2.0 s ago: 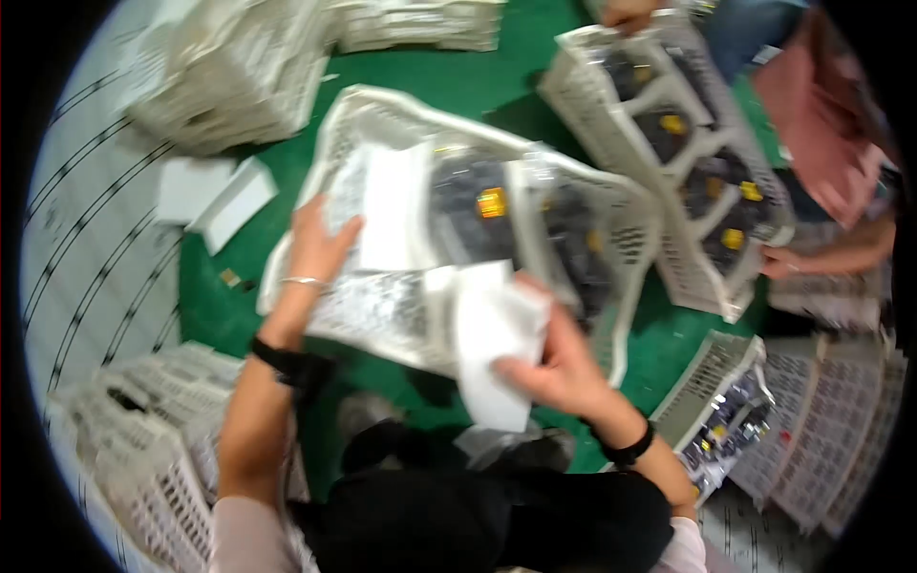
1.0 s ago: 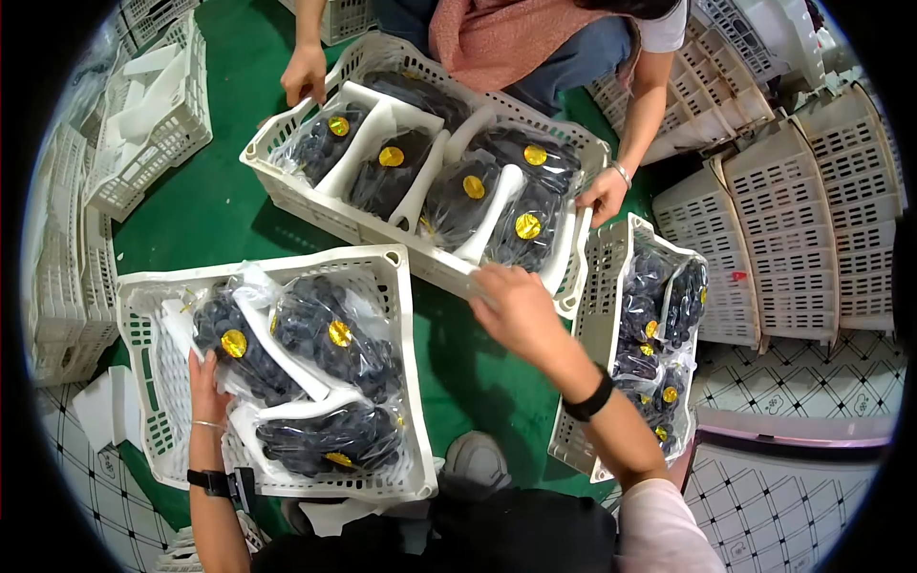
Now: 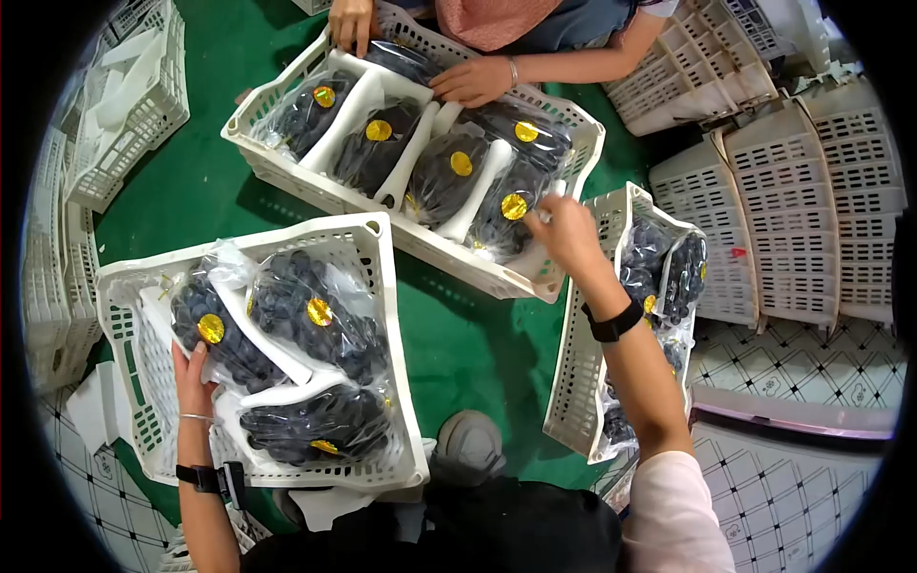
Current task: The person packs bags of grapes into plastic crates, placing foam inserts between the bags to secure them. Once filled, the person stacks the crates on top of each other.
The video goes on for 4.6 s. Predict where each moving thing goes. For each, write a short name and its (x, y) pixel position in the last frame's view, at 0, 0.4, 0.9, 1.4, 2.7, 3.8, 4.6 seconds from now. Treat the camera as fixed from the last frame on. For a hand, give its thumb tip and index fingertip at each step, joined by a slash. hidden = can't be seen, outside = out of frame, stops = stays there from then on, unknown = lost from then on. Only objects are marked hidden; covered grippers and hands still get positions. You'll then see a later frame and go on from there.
bag of dark grapes with gold sticker: (509, 212) (510, 221) (516, 217) (229, 435) (210, 455) (145, 441) (182, 445)
left hand: (198, 343)/(185, 328) (177, 350)/(144, 326) (166, 411)/(143, 366) (257, 456)/(285, 318) (307, 489)/(248, 382) (117, 454)/(123, 425) (177, 422)/(182, 388)
right hand: (522, 226)/(536, 214) (487, 190)/(545, 182) (530, 186)/(546, 175) (375, 437)/(392, 275) (299, 434)/(315, 425) (152, 486)/(135, 408) (254, 452)/(243, 441)

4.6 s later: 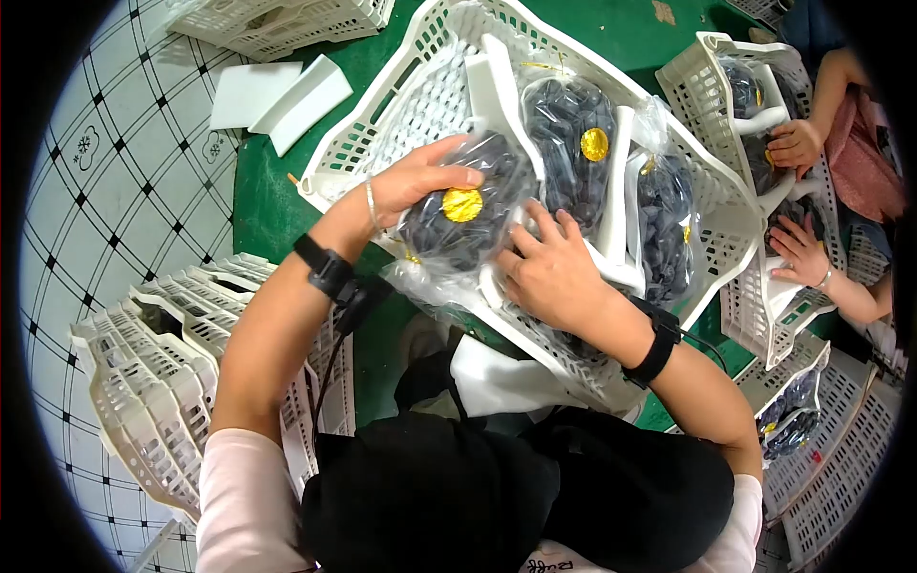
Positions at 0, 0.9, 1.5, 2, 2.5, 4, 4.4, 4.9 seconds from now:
bag of dark grapes with gold sticker: (466, 205) (476, 153) (465, 174) (394, 139) (354, 106) (432, 90) (417, 155) (406, 165)
folded white foam insert: (494, 93) (494, 93) (494, 93) (489, 108) (467, 115) (489, 92) stops
left hand: (473, 177)/(487, 154) (434, 187)/(429, 140) (464, 183)/(443, 148) (354, 150)/(349, 118) (297, 125)/(321, 100) (410, 110)/(404, 84) (428, 209)/(393, 163) (430, 214)/(456, 163)
right hand: (513, 278)/(510, 257) (512, 280)/(505, 254) (510, 281)/(500, 250) (517, 104)/(513, 86) (469, 119)/(457, 75) (534, 167)/(543, 130) (449, 191)/(450, 133) (477, 235)/(493, 202)

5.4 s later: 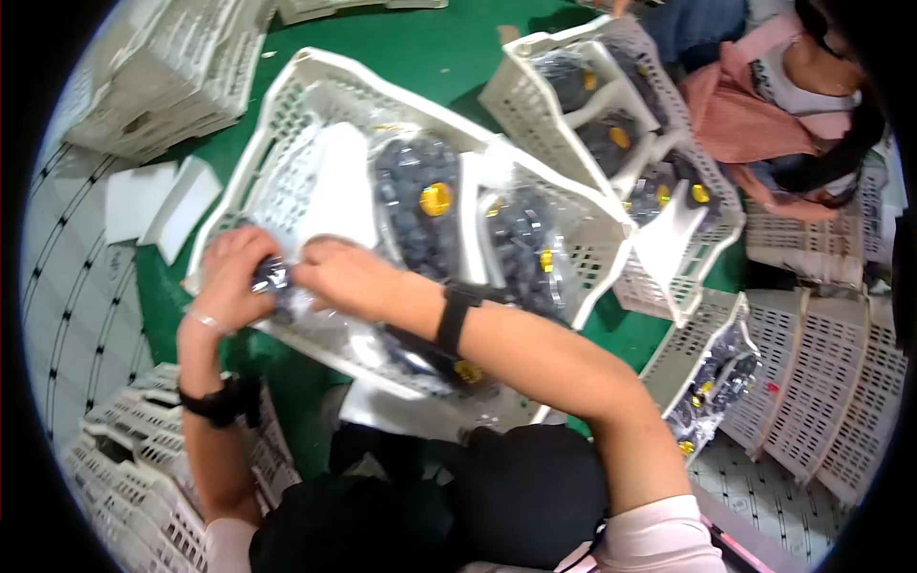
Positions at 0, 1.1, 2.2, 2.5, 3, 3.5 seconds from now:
folded white foam insert: (338, 186) (316, 150) (342, 168) (348, 154) (359, 149) (352, 180)
left hand: (267, 295)/(275, 258) (284, 223)/(279, 194) (344, 213)/(338, 173) (360, 208)/(342, 162) (415, 174)/(357, 155) (351, 193)/(315, 181)
right hand: (322, 301)/(313, 277) (336, 212)/(339, 165) (623, 319)/(627, 296) (608, 331)/(612, 306) (590, 329)/(593, 297) (585, 335)/(586, 303)

